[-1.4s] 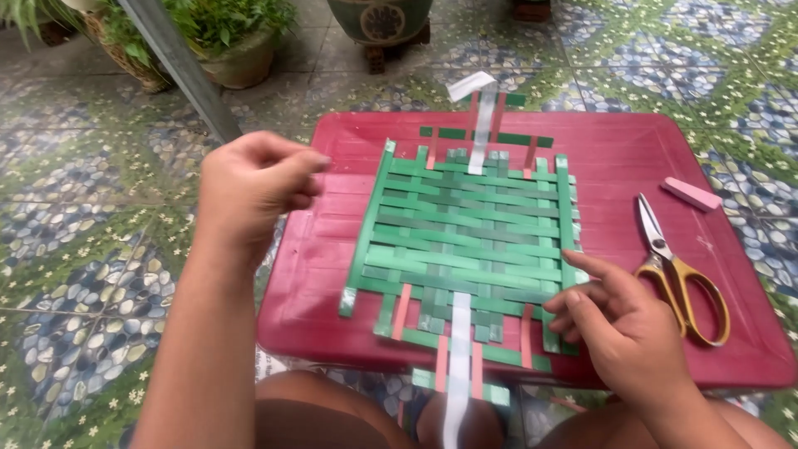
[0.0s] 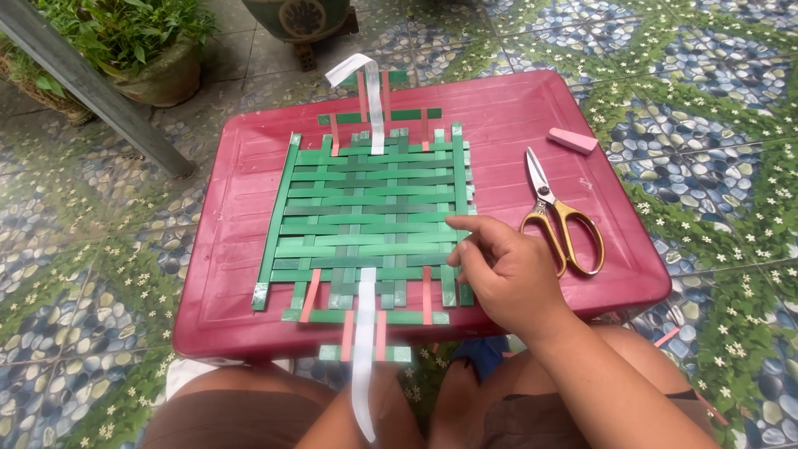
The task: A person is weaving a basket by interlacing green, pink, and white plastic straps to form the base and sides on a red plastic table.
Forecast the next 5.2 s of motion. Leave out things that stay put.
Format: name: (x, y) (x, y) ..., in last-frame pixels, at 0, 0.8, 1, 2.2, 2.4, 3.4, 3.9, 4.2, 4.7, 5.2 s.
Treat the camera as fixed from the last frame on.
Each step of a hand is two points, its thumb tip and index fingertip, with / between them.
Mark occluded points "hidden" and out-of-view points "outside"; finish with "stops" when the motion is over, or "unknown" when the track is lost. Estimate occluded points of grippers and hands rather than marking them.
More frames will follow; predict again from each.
green woven strap mat: (370, 215) (370, 215) (370, 215) (370, 215) (370, 215) (370, 215) (370, 215) (365, 189) (383, 182) (380, 165)
short pink strap piece: (426, 296) (426, 296) (426, 296) (397, 258) (402, 260) (394, 244) (373, 232) (373, 232) (373, 232) hidden
right hand: (469, 248)/(449, 226) (467, 248)/(450, 228) (456, 254)/(445, 236) (439, 281)/(448, 280) (448, 289)/(448, 275) (456, 277)/(447, 257) (458, 278)/(456, 262) (442, 266)/(441, 255) (383, 292)/(381, 295) (392, 248)/(384, 244)

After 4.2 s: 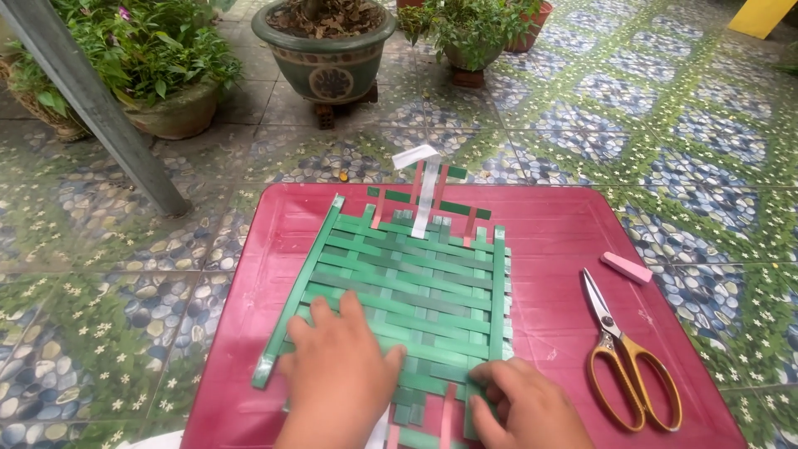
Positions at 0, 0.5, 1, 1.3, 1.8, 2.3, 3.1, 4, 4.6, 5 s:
green woven strap mat: (401, 303) (429, 306) (440, 301) (428, 295) stops
left hand: (406, 350)/(349, 294) (399, 338)/(369, 288) (403, 356)/(398, 347) (391, 372)/(394, 365) (373, 368)/(389, 357) (369, 365)/(392, 361) (372, 357)/(360, 379) (367, 348)/(359, 373) (371, 351)/(380, 361) (380, 348)/(380, 357)
right hand: (475, 400)/(471, 383) (414, 437)/(408, 438) (432, 386)/(420, 377) (428, 387)/(409, 370) (418, 410)/(396, 378) (412, 408)/(394, 378) (408, 398)/(404, 382) (410, 392)/(403, 373) (420, 387)/(400, 368) (419, 385)/(405, 365)

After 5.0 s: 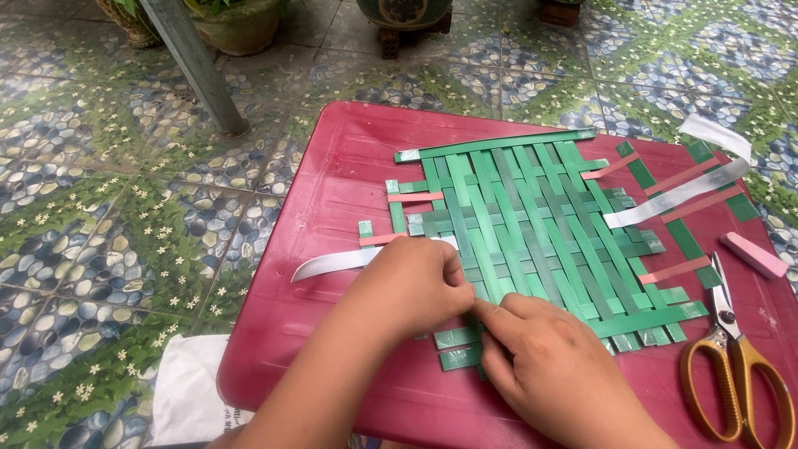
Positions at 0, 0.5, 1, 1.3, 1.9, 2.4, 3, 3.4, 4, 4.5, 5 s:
left hand: (456, 291)/(454, 301) (457, 291)/(456, 301) (463, 291)/(459, 297) (461, 290)/(456, 297) (460, 290)/(457, 299) (463, 284)/(463, 294) (446, 282)/(457, 316) (451, 279)/(459, 311) (458, 277)/(442, 311) (451, 280)/(445, 312) (448, 280)/(435, 306)
right hand: (487, 338)/(474, 314) (481, 333)/(481, 332) (501, 427)/(503, 442) outside (503, 417)/(497, 426) (489, 348)/(461, 309) (484, 347)/(465, 312) (488, 342)/(472, 314) (481, 342)/(467, 316) (479, 344)/(468, 325) (476, 335)/(465, 321)

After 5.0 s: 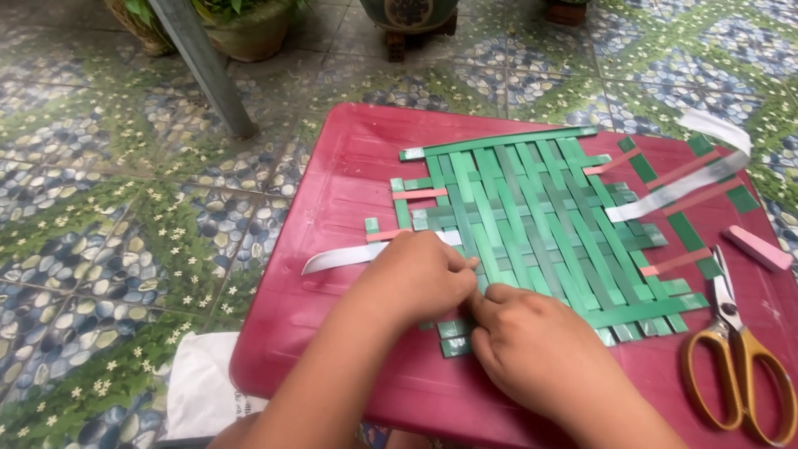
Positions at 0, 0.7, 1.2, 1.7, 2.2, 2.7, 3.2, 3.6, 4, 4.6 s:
left hand: (454, 276)/(442, 302) (447, 275)/(435, 297) (445, 275)/(433, 296) (444, 274)/(448, 302) (448, 276)/(463, 290) (454, 270)/(440, 303) (450, 270)/(446, 299) (448, 270)/(447, 299) (451, 273)/(465, 275) (479, 291)/(466, 281)
right hand: (483, 330)/(472, 317) (486, 332)/(462, 296) (493, 331)/(463, 303) (497, 333)/(463, 307) (503, 350)/(470, 310) (496, 366)/(474, 303) (490, 351)/(466, 300) (489, 339)/(461, 293) (489, 332)/(466, 301) (492, 325)/(469, 302)

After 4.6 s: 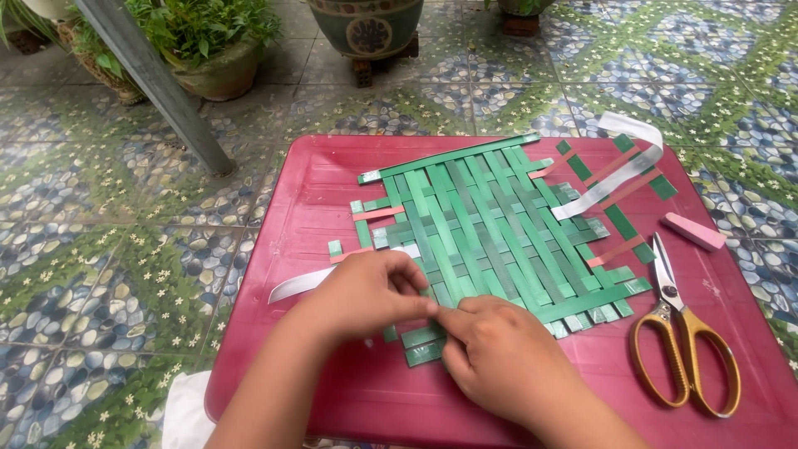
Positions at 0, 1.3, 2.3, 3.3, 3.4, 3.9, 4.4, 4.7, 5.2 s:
short pink strap piece: (413, 326) hidden (405, 313) (440, 316) (454, 302) (455, 302) (482, 293) (475, 262) (467, 273)
left hand: (432, 308)/(421, 299) (421, 318)/(426, 302) (391, 310)/(388, 289) (399, 305)/(389, 293) (402, 313)/(389, 297) (400, 327)/(388, 299) (479, 301)/(476, 280) (491, 280)/(484, 283) (475, 273)/(470, 276)
right hand: (453, 340)/(432, 319) (427, 318)/(431, 308) (429, 307)/(438, 326) (468, 299)/(473, 318) (481, 290)/(486, 310) (484, 288)/(489, 308) (488, 285)/(492, 298) (494, 286)/(491, 322) (491, 293)/(471, 317)

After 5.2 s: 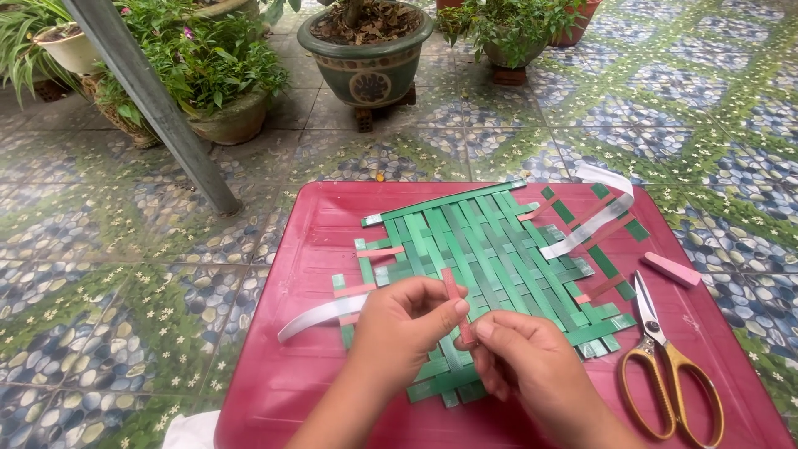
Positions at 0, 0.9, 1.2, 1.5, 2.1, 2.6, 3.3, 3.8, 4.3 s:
short pink strap piece: (456, 306) (451, 304) (460, 303) (454, 300) (466, 318) (475, 319) (467, 307) stops
left hand: (463, 305)/(459, 308) (461, 309)/(452, 324) (457, 301)/(451, 314) (459, 299)/(455, 295) (462, 311)/(462, 306) (465, 315)/(457, 322) (452, 306)/(444, 319) stops
right hand: (480, 324)/(462, 347) (465, 324)/(474, 353) (465, 321)/(476, 350) (464, 324)/(463, 341) (471, 318)/(477, 351) (471, 319)/(492, 349) (476, 307)/(487, 332) (481, 307)/(489, 327) (483, 307)/(475, 311)

